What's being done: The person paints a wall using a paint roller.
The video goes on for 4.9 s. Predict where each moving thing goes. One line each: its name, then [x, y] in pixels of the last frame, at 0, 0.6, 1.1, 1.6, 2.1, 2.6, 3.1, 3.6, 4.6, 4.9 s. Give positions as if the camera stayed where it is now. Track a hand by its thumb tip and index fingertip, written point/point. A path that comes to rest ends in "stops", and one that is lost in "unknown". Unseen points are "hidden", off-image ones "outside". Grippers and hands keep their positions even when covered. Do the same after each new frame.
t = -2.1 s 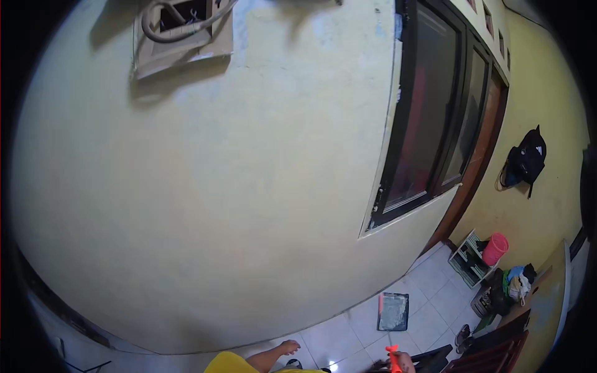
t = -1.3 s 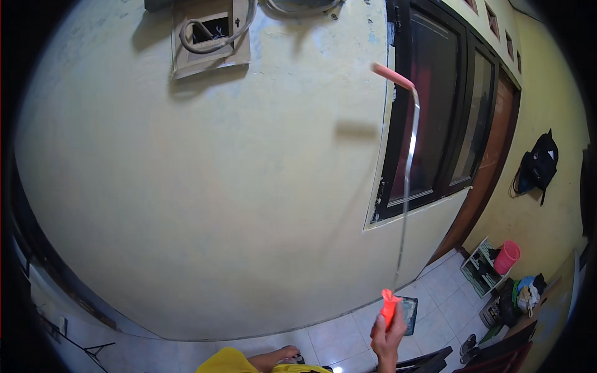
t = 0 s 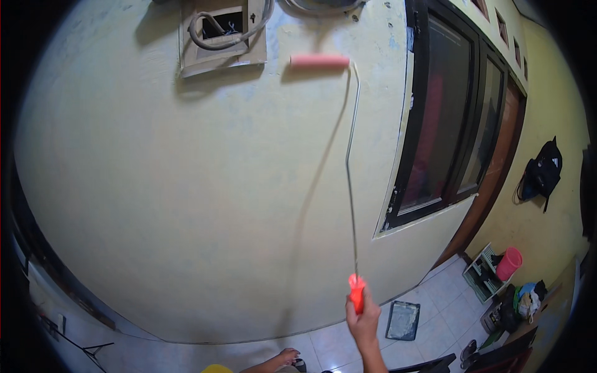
long-handled pink paint roller: [348, 171] [346, 150] [325, 205] [330, 214] [346, 170] [332, 297] [325, 304] [180, 249] [178, 152] [168, 118]
left hand: [301, 352]/[302, 354] [349, 170]/[371, 179] [327, 240]/[329, 257] [331, 248]/[335, 265] [344, 204]/[353, 224] [314, 294]/[320, 308] [303, 291]/[310, 304] [198, 282]/[219, 303] [165, 188]/[170, 216] [163, 148]/[168, 175]
right hand: [351, 300]/[364, 281] [354, 277]/[355, 268] [331, 306]/[331, 319] [333, 311]/[330, 322] [352, 278]/[349, 293] [312, 303]/[307, 305] [307, 317]/[301, 314] [282, 334]/[280, 343] [203, 291]/[204, 292] [207, 266]/[209, 278]

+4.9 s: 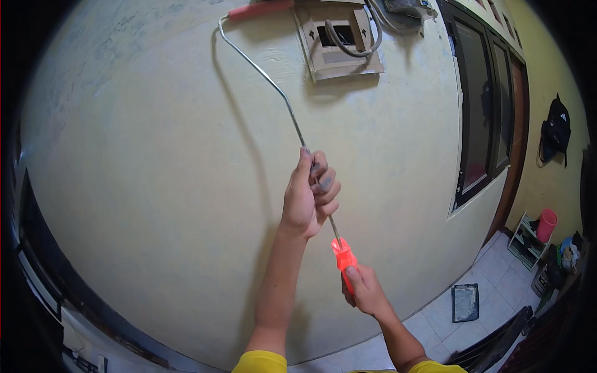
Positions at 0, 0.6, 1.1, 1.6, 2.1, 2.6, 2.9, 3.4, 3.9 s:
long-handled pink paint roller: [294, 119] [311, 179] [307, 233] [225, 247] [241, 299] [272, 320] [246, 288] [269, 315] [231, 263]
left hand: [303, 148]/[313, 177] [331, 216]/[343, 241] [323, 267]/[331, 286] [230, 281]/[241, 299] [239, 316]/[248, 328] [273, 332]/[282, 343] [245, 305]/[258, 320] [270, 330]/[281, 341] [229, 290]/[242, 307]
right hand: [348, 268]/[344, 283] [371, 301]/[369, 312] [346, 330]/[343, 341] [276, 336]/[284, 350] [268, 346]/[274, 356] [298, 355]/[305, 363] [285, 336]/[293, 344] [294, 353]/[298, 362] [262, 328]/[266, 339]

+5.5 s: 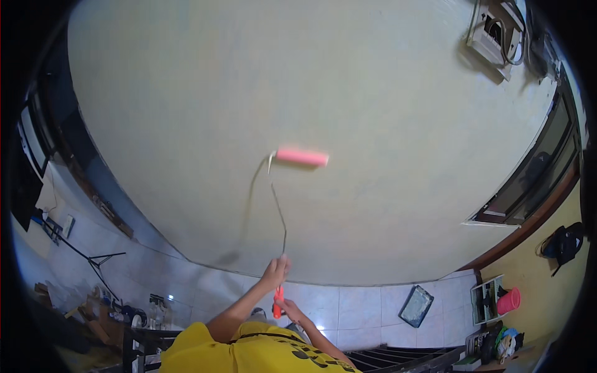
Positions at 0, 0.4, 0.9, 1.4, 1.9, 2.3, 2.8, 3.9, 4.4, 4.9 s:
long-handled pink paint roller: [285, 231] [306, 164] [297, 247] [345, 116] [305, 197] [318, 171] [362, 185] [383, 63] [307, 251] [360, 89]
left hand: [280, 255]/[282, 272] [309, 196]/[313, 217] [296, 269]/[297, 284] [334, 154]/[328, 188] [285, 218]/[279, 241] [286, 206]/[284, 229] [340, 236]/[340, 244] [384, 66]/[376, 94] [307, 253]/[303, 265] [357, 97]/[349, 123]
right hand: [276, 300]/[272, 309] [310, 258]/[304, 260] [289, 314]/[284, 317] [322, 256]/[312, 271] [275, 284]/[257, 294] [275, 280]/[251, 290] [294, 304]/[291, 303] [341, 218]/[329, 244] [293, 301]/[286, 312] [319, 210]/[304, 224]

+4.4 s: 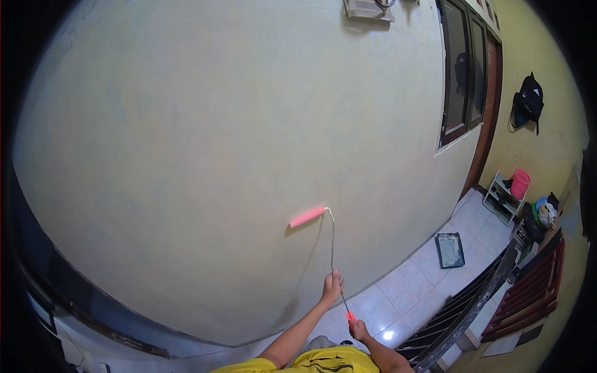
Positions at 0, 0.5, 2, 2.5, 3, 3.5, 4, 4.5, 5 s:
long-handled pink paint roller: [332, 268] [295, 105] [333, 259] [327, 190] [334, 246] [327, 225] [325, 218] [317, 185] [327, 233]
left hand: [334, 267]/[337, 279] [298, 111]/[302, 135] [335, 261]/[337, 271] [327, 198]/[331, 216] [331, 252]/[332, 266] [322, 232]/[325, 249] [322, 225]/[325, 242] [314, 192]/[320, 214] [324, 236]/[327, 253]
right hand: [350, 317]/[350, 330] [321, 223]/[316, 242] [346, 313]/[344, 317] [352, 271]/[351, 283] [345, 308]/[344, 318] [339, 295]/[337, 306] [346, 293]/[345, 305] [350, 270]/[351, 285] [349, 299]/[351, 313]

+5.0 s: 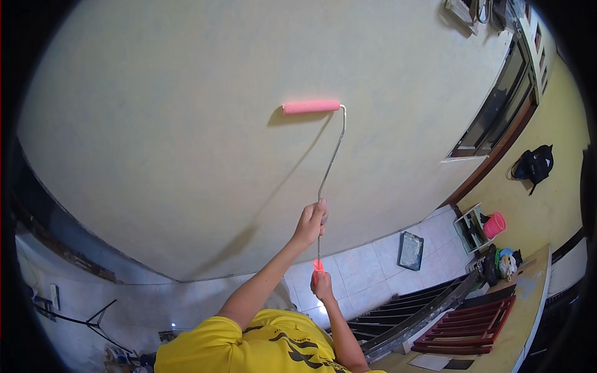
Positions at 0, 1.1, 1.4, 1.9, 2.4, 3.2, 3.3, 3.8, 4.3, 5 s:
long-handled pink paint roller: [320, 194] [307, 187] [316, 122] [289, 227] [309, 101] [289, 160] [293, 133] [271, 229] [284, 234] [289, 244]
left hand: [323, 197]/[319, 216] [308, 192]/[305, 211] [316, 129]/[309, 155] [293, 228]/[290, 243] [316, 109]/[308, 136] [298, 167]/[295, 189] [302, 142]/[296, 166] [279, 230]/[280, 246] [290, 238]/[292, 252] [299, 250]/[298, 262]
right hand: [318, 268]/[315, 283] [301, 264]/[294, 277] [307, 232]/[295, 246] [290, 284]/[285, 299] [306, 221]/[297, 240] [295, 250]/[293, 263] [296, 240]/[292, 257] [277, 285]/[276, 293] [295, 289]/[298, 299] [290, 293]/[294, 300]

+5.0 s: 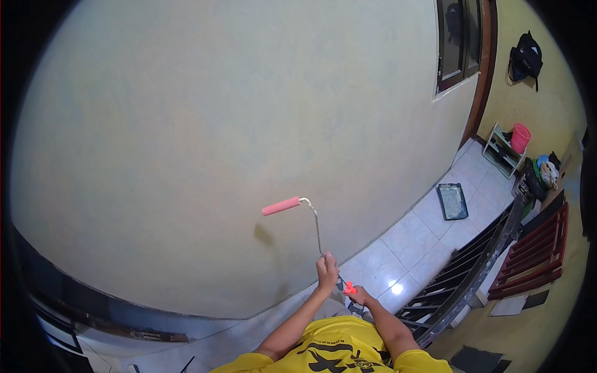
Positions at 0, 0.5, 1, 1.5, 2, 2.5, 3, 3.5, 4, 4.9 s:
long-handled pink paint roller: [320, 248] [301, 230] [205, 90] [282, 216] [246, 151] [295, 223] [274, 167] [280, 201] [275, 171] [336, 234]
left hand: [327, 252]/[331, 263] [299, 233]/[312, 247] [197, 100]/[221, 133] [276, 217]/[286, 236] [237, 157]/[247, 187] [290, 224]/[301, 244] [263, 170]/[274, 198] [268, 199]/[277, 225] [259, 170]/[265, 201] [329, 234]/[339, 249]
right hand: [342, 293]/[349, 297] [333, 281]/[339, 286] [292, 216]/[295, 231] [313, 273]/[311, 278] [283, 265]/[283, 264] [322, 293]/[324, 290] [308, 276]/[309, 271] [305, 293]/[306, 287] [293, 276]/[294, 279] [359, 287]/[369, 292]

